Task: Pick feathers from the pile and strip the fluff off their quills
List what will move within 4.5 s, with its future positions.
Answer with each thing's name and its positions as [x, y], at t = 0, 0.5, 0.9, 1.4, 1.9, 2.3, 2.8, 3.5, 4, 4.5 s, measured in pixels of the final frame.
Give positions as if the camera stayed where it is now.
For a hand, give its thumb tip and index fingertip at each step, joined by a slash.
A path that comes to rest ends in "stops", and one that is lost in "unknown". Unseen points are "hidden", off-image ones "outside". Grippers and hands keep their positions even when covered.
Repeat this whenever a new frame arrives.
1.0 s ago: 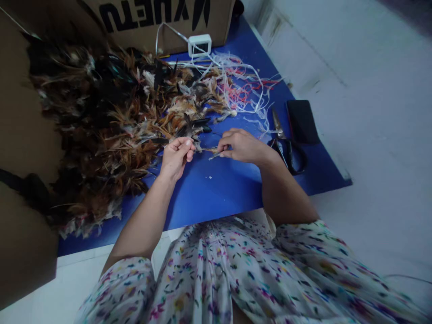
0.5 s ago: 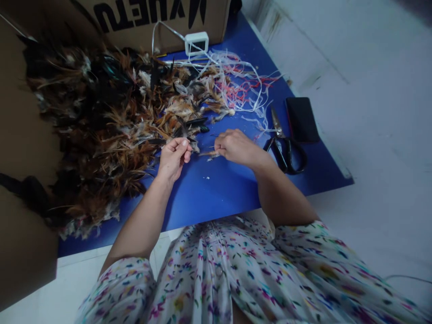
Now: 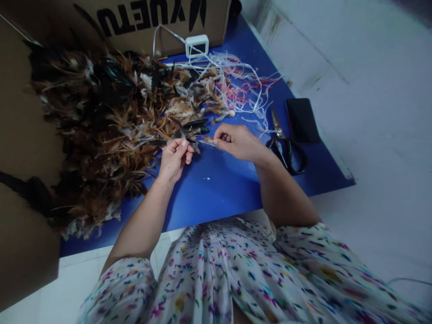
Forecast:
small brown feather: [208, 141] [205, 141] [208, 139] [209, 147] [216, 130] [207, 142] [202, 142] [201, 140] [208, 136] [208, 137]
bunch of dark feathers: [188, 140] [195, 145] [201, 149] [205, 154] stops
left hand: [191, 138]/[186, 146] [202, 148]/[196, 150] [204, 150]/[200, 155] [204, 150]/[199, 155] [205, 151]/[200, 155] [201, 148]/[197, 150] [202, 148]/[197, 152] [202, 148]/[197, 151] [203, 149]/[200, 152] [204, 150]/[200, 156]
right hand: [215, 142]/[216, 144] [208, 147]/[207, 140] [210, 139]/[210, 138] [206, 150]/[208, 150] [211, 129]/[216, 129] [206, 139]/[209, 136] [203, 144]/[205, 141] [198, 149]/[200, 142] [196, 146]/[202, 149] [196, 147]/[204, 149]

